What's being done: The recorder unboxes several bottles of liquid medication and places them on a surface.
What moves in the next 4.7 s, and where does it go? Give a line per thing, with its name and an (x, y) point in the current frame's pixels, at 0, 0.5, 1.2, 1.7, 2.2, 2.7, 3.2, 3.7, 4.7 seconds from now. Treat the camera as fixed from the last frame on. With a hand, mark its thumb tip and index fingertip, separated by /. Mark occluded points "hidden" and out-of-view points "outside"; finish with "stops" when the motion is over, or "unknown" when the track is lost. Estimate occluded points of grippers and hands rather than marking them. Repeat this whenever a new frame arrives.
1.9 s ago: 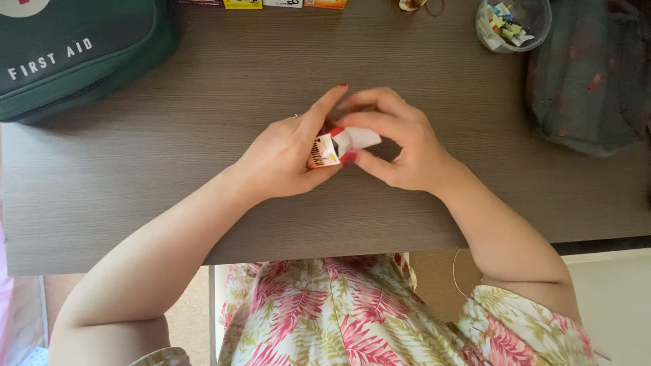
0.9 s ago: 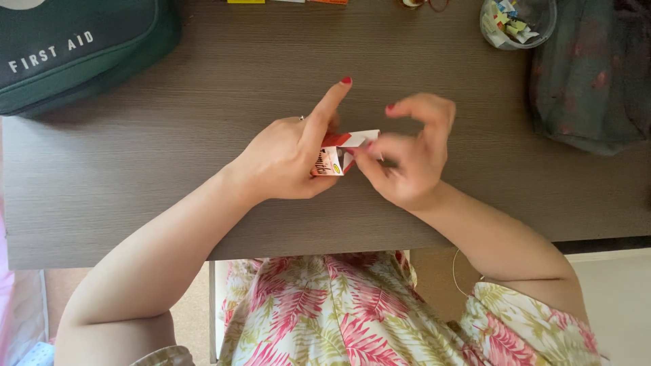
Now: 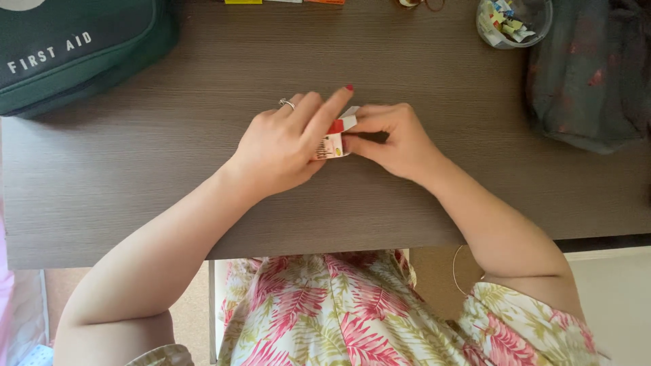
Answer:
red and white Tumitku box: (329, 142) (333, 120) (308, 107) (309, 95) stops
small dropper bottle with white cap: hidden (355, 117) (377, 102) (375, 99) (372, 101) (373, 115) (375, 114) (383, 119) (389, 101)
left hand: (325, 150)/(345, 85) (325, 138)/(340, 76) (310, 106)/(316, 96) (309, 98)/(304, 66) (309, 96)/(304, 65) (310, 99)/(306, 67) stops
right hand: (348, 140)/(344, 131) (362, 119)/(360, 109) (408, 68)/(400, 61) (381, 89)/(383, 73) (387, 94)/(373, 49) (383, 119)/(375, 67) (383, 118)/(380, 76) (381, 117)/(384, 65) (410, 91)/(402, 64)

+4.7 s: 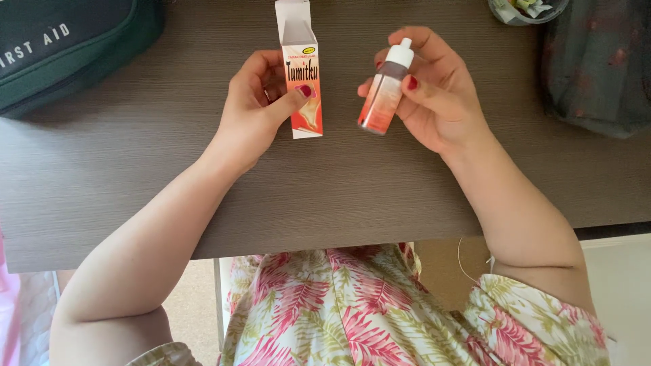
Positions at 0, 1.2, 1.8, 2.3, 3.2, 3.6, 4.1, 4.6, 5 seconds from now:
red and white Tumitku box: (303, 90) (321, 97) (335, 109) (335, 103) (333, 96) (314, 79) (318, 84) (319, 85) (321, 95)
small dropper bottle with white cap: (386, 90) (385, 106) (387, 107) (372, 119) (351, 135) (403, 128) (353, 93) (339, 98) (335, 102)
left hand: (304, 93)/(298, 62) (317, 115)/(297, 62) (321, 124)/(316, 98) (316, 113)/(328, 90) (314, 108)/(326, 95) (302, 95)/(298, 66) (307, 101)/(311, 74) (308, 101)/(308, 73) (313, 103)/(314, 82)
right hand: (407, 79)/(398, 50) (388, 106)/(390, 64) (384, 121)/(369, 108) (370, 145)/(347, 109) (336, 143)/(338, 115) (401, 130)/(378, 111) (361, 115)/(382, 96) (352, 125)/(347, 125) (344, 124)/(347, 123)

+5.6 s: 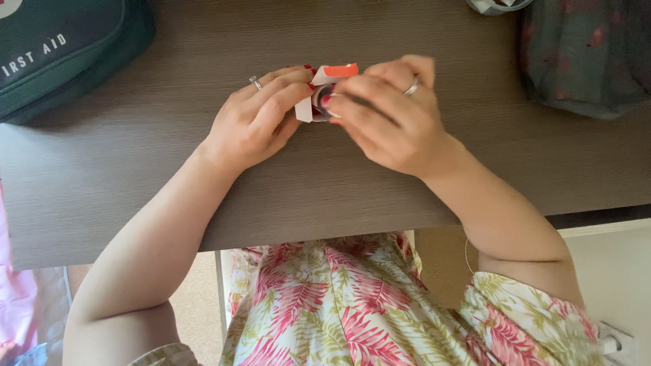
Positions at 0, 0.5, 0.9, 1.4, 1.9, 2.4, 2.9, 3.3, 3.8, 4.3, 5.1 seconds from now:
red and white Tumitku box: (314, 97) (315, 99) (311, 99) (312, 94) (310, 91) (310, 94) (308, 101) (310, 106) (311, 107) (309, 107) (299, 84)
small dropper bottle with white cap: (324, 100) (325, 101) (319, 102) (315, 94) (312, 85) hidden hidden hidden hidden hidden hidden
left hand: (298, 106)/(304, 85) (300, 110)/(305, 87) (296, 105)/(300, 86) (299, 104)/(302, 87) (304, 108)/(293, 71) (312, 109)/(305, 66) (316, 118)/(291, 64) (317, 123)/(304, 61) (319, 124)/(300, 65) (318, 123)/(302, 59) (313, 106)/(233, 13)
right hand: (335, 115)/(334, 107) (332, 114)/(347, 108) (322, 118)/(329, 108) (329, 105)/(316, 89) (319, 121)/(323, 91) (332, 95)/(343, 65) (332, 99)/(336, 89) (340, 93)/(339, 84) (343, 89)/(345, 85) (345, 100)/(343, 96) (318, 121)/(316, 92)

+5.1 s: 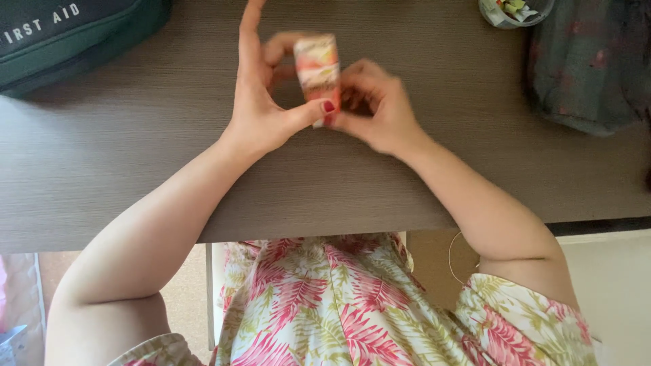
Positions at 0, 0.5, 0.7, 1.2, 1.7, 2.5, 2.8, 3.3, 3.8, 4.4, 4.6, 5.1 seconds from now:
red and white Tumitku box: (319, 81) outside outside outside outside hidden hidden hidden hidden hidden hidden hidden
clear bottle with black cap and yellow label: hidden hidden hidden outside (404, 20) (374, 107) (376, 108) (374, 105) (370, 110) (370, 111) (370, 111) (371, 119)
left hand: (330, 104)/(261, 5) (320, 79)/(277, 6) (320, 82)/(283, 9) (315, 80)/(292, 22) (315, 83)/(305, 36) (344, 125)/(361, 94) (358, 141)/(372, 108) (348, 131)/(369, 105) (343, 124)/(375, 111) (346, 134)/(375, 113) (347, 133)/(375, 114) (341, 129)/(371, 115)
right hand: (329, 119)/(329, 90) outside outside outside unknown

